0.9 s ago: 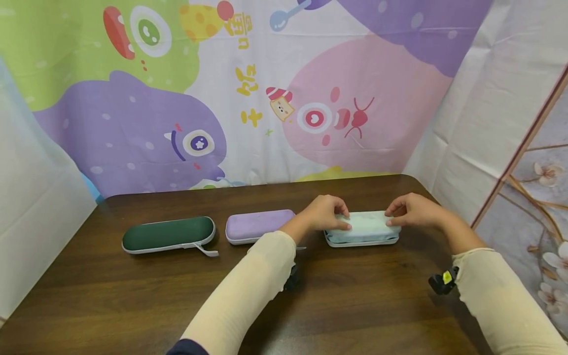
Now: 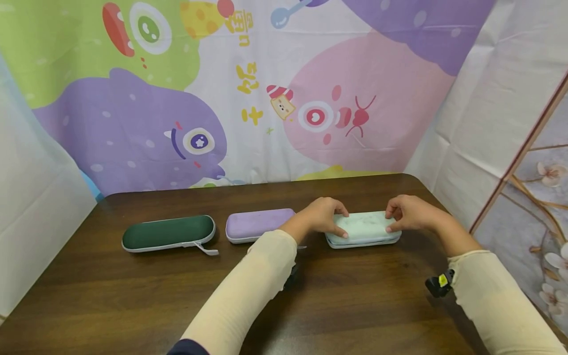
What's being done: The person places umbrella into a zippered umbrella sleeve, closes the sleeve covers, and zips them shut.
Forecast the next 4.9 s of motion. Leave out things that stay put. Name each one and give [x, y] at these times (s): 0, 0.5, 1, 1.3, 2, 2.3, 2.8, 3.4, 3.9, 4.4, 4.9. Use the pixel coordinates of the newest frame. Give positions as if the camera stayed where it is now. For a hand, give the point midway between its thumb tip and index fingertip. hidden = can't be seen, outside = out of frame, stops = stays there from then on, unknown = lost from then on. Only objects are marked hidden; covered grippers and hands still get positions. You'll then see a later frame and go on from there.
mint green zippered umbrella case: [363, 229] [362, 229] [362, 231] [365, 232] [369, 235] stops
left hand: [342, 224] [340, 219] [334, 222] [336, 224] [340, 231] [342, 234] stops
right hand: [378, 223] [368, 220] [369, 223] [372, 226] [377, 224] [368, 220] [361, 222] [365, 223] [376, 221] [381, 221] [384, 222]

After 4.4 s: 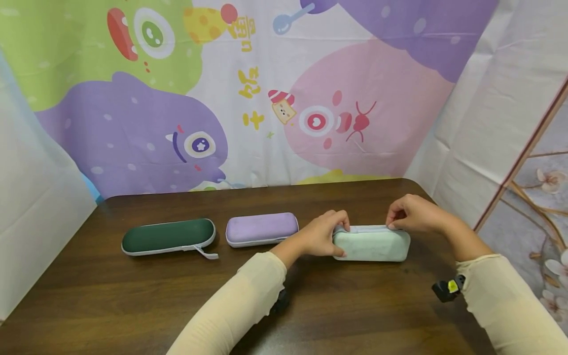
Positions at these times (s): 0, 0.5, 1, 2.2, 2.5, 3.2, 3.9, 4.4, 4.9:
mint green zippered umbrella case: [371, 244] [371, 243] [371, 244] [364, 239] [360, 235] stops
left hand: [341, 240] [340, 240] [339, 240] [335, 232] [331, 228] [350, 232] stops
right hand: [381, 225] [384, 226] [392, 227] [395, 232] [388, 227] [385, 225] [386, 226] [389, 236] [383, 241]

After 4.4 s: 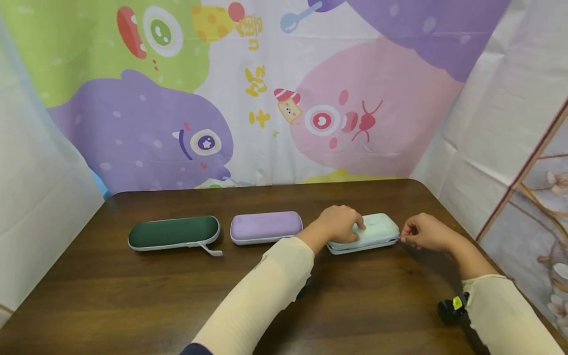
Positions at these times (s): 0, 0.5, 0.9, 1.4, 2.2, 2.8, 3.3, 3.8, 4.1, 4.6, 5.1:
mint green zippered umbrella case: [362, 234] [361, 234] [359, 234] [357, 233] [351, 232] [350, 232] [351, 233] [351, 234] [350, 234] [350, 232] [349, 227]
left hand: [355, 232] [356, 232] [357, 231] [354, 231] [354, 230] [350, 230] [348, 230] [345, 227] [345, 228] [347, 226] [348, 223]
right hand: [394, 237] [387, 241] [375, 241] [367, 242] [364, 253] [369, 250] [375, 242] [379, 237] stops

